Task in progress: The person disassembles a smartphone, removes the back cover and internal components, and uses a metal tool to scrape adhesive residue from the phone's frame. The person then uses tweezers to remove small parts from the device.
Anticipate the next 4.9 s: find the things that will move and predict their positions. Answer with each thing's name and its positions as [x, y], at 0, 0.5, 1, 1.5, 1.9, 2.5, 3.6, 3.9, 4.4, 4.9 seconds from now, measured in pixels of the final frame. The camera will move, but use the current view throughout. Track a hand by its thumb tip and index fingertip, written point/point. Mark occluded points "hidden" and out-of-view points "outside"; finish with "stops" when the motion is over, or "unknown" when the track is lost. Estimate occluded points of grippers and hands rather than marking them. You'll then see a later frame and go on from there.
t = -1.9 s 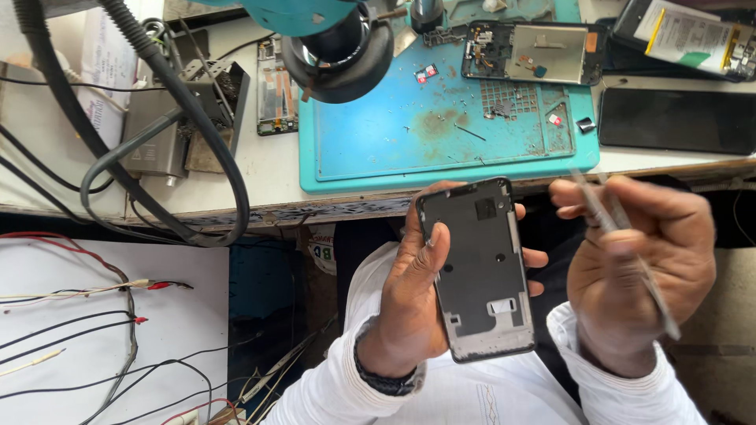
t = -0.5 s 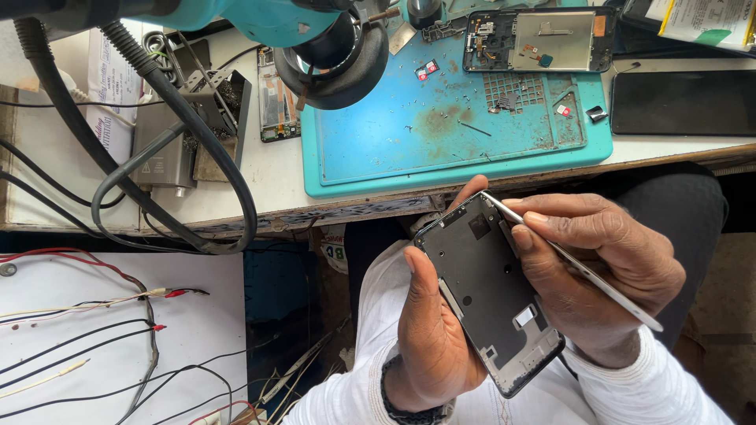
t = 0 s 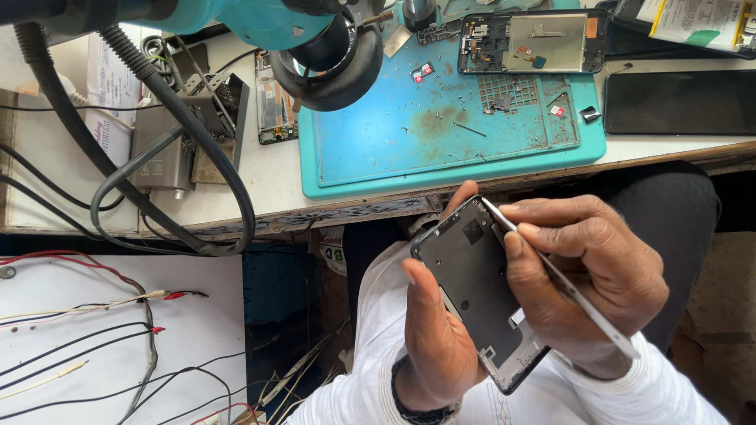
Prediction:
metal tweezers: [560, 279] [555, 266] [558, 262] [559, 261] [564, 269] [554, 268] [550, 271] [547, 276] [531, 285] [566, 275]
right hand: [507, 235]/[527, 234] [504, 236]/[518, 226] [507, 237]/[521, 218] [506, 233]/[522, 223] [510, 232]/[525, 224] [506, 241]/[519, 224] [496, 246]/[514, 232] [489, 257]/[506, 240] [475, 275]/[493, 255] [516, 241]/[534, 233]

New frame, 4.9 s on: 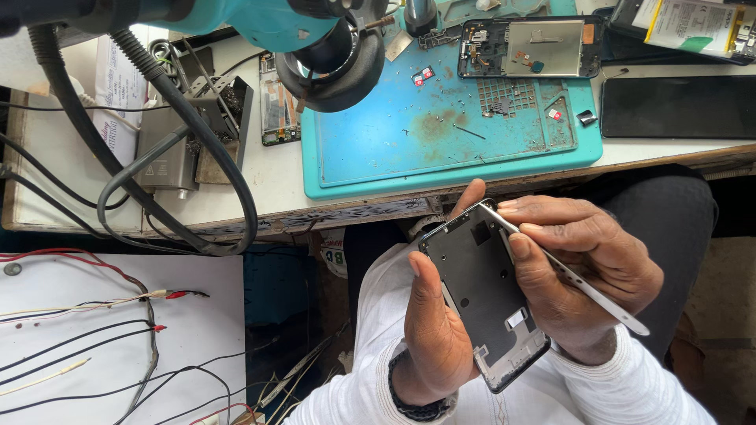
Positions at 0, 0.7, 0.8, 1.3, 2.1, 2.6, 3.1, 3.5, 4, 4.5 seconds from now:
black and silver phone frame: [484, 295] [476, 287] [470, 287] [423, 272] [484, 275] [465, 242] [473, 234] stops
metal tweezers: [565, 270] [559, 289] [559, 299] [562, 326] [594, 171] [540, 334] [536, 340] [531, 341] [528, 307] [516, 347]
left hand: [406, 252]/[480, 192] [410, 283]/[460, 199] [407, 296]/[454, 204] [342, 325]/[378, 200] [391, 204]/[488, 211] [430, 194]/[498, 199] [440, 211]/[499, 212] [436, 209]/[498, 211] [435, 200]/[491, 199] [436, 193]/[494, 198]
right hand: [516, 237]/[534, 230] [504, 241]/[530, 244] [504, 253]/[528, 257] [507, 284]/[527, 288] [519, 187]/[509, 167] [500, 323]/[501, 293] [497, 341]/[489, 315] [493, 339]/[483, 313] [501, 320]/[490, 305] [479, 285]/[487, 283]

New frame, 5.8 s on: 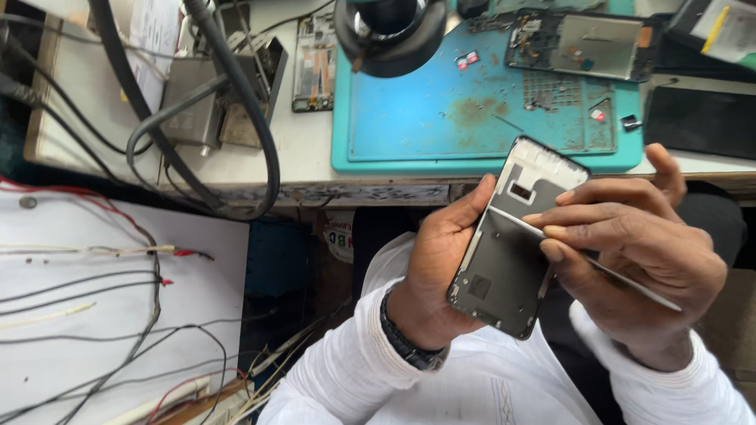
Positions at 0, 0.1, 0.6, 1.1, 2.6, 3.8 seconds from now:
black and silver phone frame: [517, 237] [516, 238] [525, 256] [524, 258] [521, 273] [506, 269]
metal tweezers: [585, 259] [568, 310] [644, 244] [641, 239] [626, 237] [602, 237]
left hand: [486, 180]/[552, 193] [486, 178]/[551, 193] [495, 192]/[572, 209] [482, 210]/[543, 187] [471, 222]/[531, 210] [451, 237]/[492, 178]
right hand: [527, 255]/[548, 258] [528, 280]/[544, 275] [579, 224]/[597, 216] [605, 220]/[624, 217] [581, 210]/[599, 206] [557, 217]/[579, 205]

